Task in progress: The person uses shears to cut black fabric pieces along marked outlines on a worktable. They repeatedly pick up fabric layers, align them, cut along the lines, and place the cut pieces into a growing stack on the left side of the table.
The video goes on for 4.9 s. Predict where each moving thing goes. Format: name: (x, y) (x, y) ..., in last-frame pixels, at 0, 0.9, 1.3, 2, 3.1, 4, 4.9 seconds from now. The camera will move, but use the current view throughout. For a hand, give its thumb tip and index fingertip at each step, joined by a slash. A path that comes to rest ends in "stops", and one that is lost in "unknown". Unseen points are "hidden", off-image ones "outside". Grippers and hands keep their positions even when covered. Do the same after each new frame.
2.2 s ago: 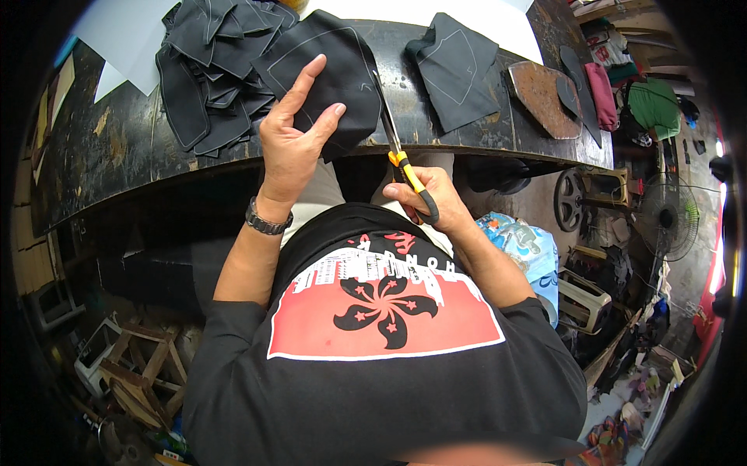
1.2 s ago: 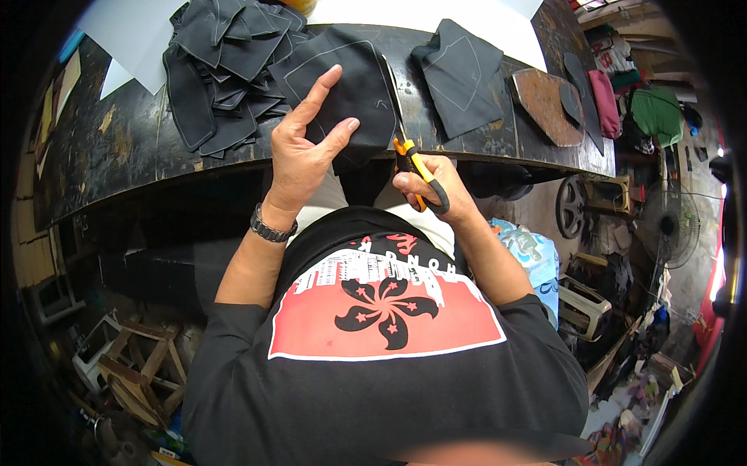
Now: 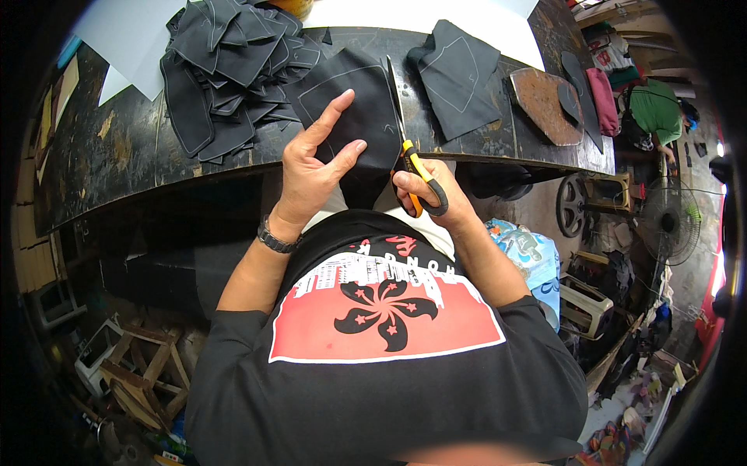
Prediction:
yellow and black handled shears: (406, 144) (426, 167) (421, 167) (421, 158) (402, 157) (404, 145) (402, 144)
black fabric piece with chalk outline: (349, 112) (357, 122) (365, 114) (373, 74) (351, 69) (349, 84) (351, 90)
left hand: (362, 147)/(348, 95) (341, 126)/(360, 97) (405, 168)/(402, 105) (389, 105)/(373, 69) (382, 105)/(359, 65) (381, 123)/(361, 77) (382, 132)/(354, 80)
right hand: (389, 177)/(398, 189) (431, 200)/(432, 216) (409, 195)/(411, 216) (401, 190)/(402, 193) (385, 188)/(395, 199) (394, 175)/(395, 190) (396, 173)/(394, 187)

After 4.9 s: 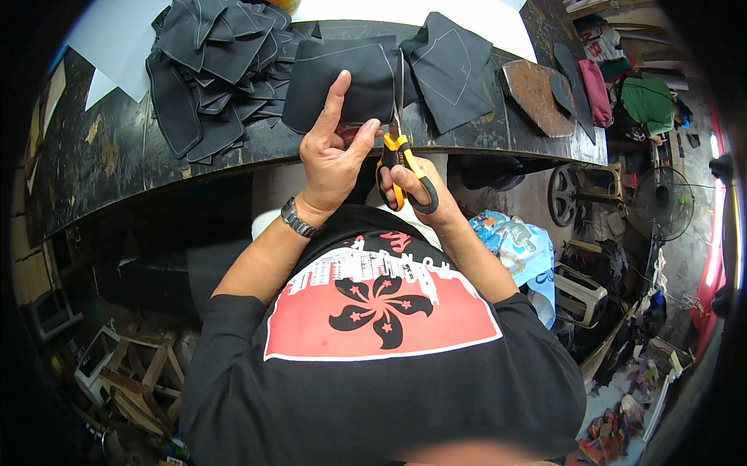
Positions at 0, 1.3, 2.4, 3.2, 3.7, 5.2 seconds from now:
yellow and black handled shears: (396, 139) (384, 147) (396, 132) (408, 151) (396, 156) (414, 194)
black fabric piece with chalk outline: (342, 84) (327, 90) (341, 104) (357, 81) (361, 92) (361, 105)
left hand: (374, 127)/(346, 74) (358, 130)/(327, 80) (371, 148)/(347, 96) (356, 89)/(366, 46) (362, 100)/(372, 61) (369, 112)/(358, 57)
right hand: (390, 168)/(388, 182) (371, 177)/(384, 192) (383, 157)/(387, 174) (400, 176)/(403, 198) (385, 180)/(391, 202) (406, 229)/(411, 227)

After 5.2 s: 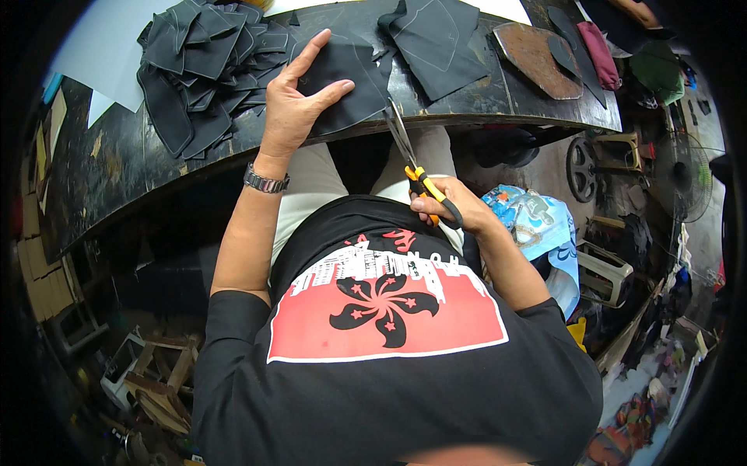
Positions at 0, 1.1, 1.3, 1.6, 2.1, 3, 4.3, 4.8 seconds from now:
yellow and black handled shears: (414, 169) (409, 156) (410, 160) (409, 155) stops
right hand: (409, 205)/(416, 204) (404, 190)/(412, 197) (405, 194)/(412, 201) (405, 189)/(412, 196) (402, 187)/(411, 195) (404, 186)/(414, 196) (404, 179)/(414, 196) (405, 186)/(415, 203)

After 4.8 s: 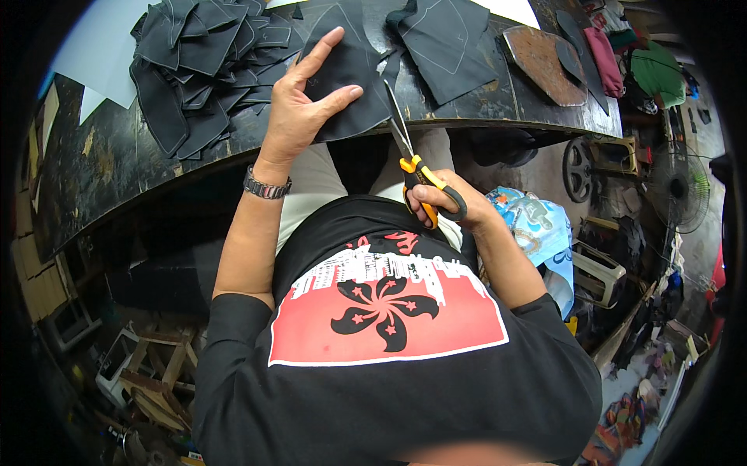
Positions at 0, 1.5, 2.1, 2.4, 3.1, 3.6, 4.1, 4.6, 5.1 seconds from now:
yellow and black handled shears: (410, 158) (416, 168) (427, 158) (428, 172) (418, 161) (413, 156) (414, 159) (414, 164) (412, 167)
black fabric piece with chalk outline: (344, 70) (356, 77) (349, 71) (350, 71) (353, 75) (361, 82) (359, 81) (360, 80) (353, 90)
left hand: (362, 95)/(346, 36) (364, 101)/(350, 40) (360, 91)/(342, 36) (360, 91)/(342, 36) (364, 101)/(349, 38) (371, 113)/(363, 43) (371, 113)/(360, 43) (371, 112)/(359, 40) (358, 101)/(360, 58)
right hand: (409, 191)/(417, 207) (418, 202)/(415, 213) (421, 193)/(422, 200) (426, 206)/(430, 211) (417, 194)/(420, 205) (418, 189)/(415, 206) (410, 192)/(417, 206) (404, 197)/(414, 207) (407, 200)/(422, 213)

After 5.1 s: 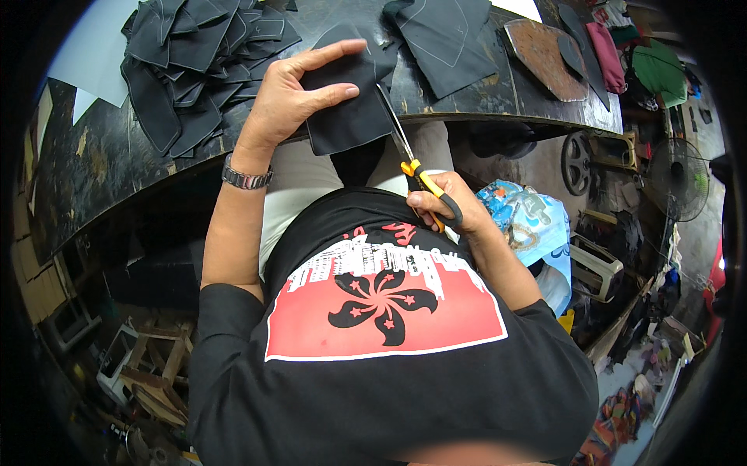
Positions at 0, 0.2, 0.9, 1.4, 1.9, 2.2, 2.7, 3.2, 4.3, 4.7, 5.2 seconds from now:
yellow and black handled shears: (410, 162) (409, 156) (411, 159) (406, 151) (413, 153) (417, 163) (424, 165) (419, 173) (405, 149) (406, 154) (408, 137)
black fabric piece with chalk outline: (349, 84) (355, 82) (358, 91) (357, 88) (363, 99) (365, 99) (368, 106) (374, 108) (364, 133) (360, 133) (363, 139)
left hand: (354, 94)/(356, 51) (356, 94)/(353, 37) (361, 103)/(356, 43) (358, 100)/(344, 38) (367, 115)/(353, 47) (369, 114)/(348, 48) (375, 122)/(357, 56) (379, 123)/(355, 58) (366, 123)/(364, 75) (364, 117)/(361, 71) unknown
right hand: (404, 196)/(420, 208) (407, 191)/(418, 204) (403, 195)/(417, 205) (402, 187)/(410, 199) (404, 180)/(411, 195) (397, 183)/(409, 197) (402, 172)/(405, 188) (388, 181)/(389, 184) (397, 180)/(407, 194) (390, 188)/(409, 204) (394, 164)/(403, 178)

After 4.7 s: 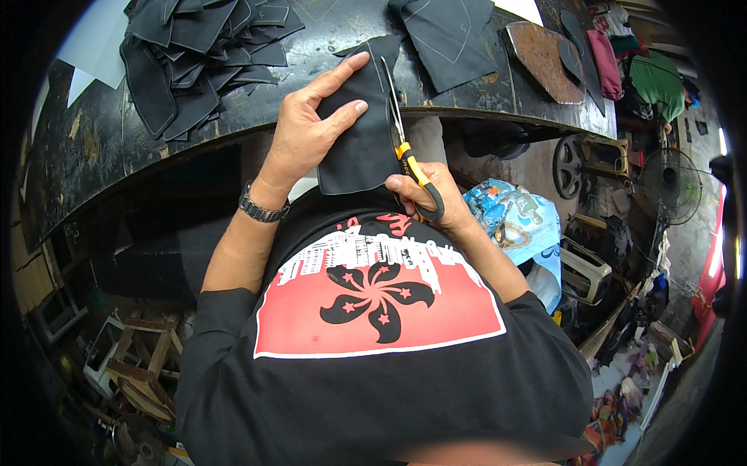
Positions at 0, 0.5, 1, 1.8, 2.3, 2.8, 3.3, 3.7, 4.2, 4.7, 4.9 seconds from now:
yellow and black handled shears: (403, 147) (406, 129) (400, 136) (480, 87) (534, 67) (535, 66) (534, 66) (533, 68) (531, 67) (531, 65) (520, 73)
black fabric piece with chalk outline: (357, 123) (359, 131) (362, 137) outside stops
black fabric piece with chalk outline: (446, 34) (446, 34) (446, 34) (446, 34) (446, 34) (455, 29) (425, 49) (437, 55) (436, 64) (442, 81) (393, 28)
right hand: (385, 180)/(404, 197) (391, 155)/(398, 171) (388, 162)/(402, 181) (449, 109)/(452, 126) (504, 63)/(504, 70) (502, 63)/(503, 71) (501, 63)/(502, 73) (500, 65)/(502, 72) (498, 63)/(499, 78) (497, 65)/(497, 77) (484, 79)/(480, 85)

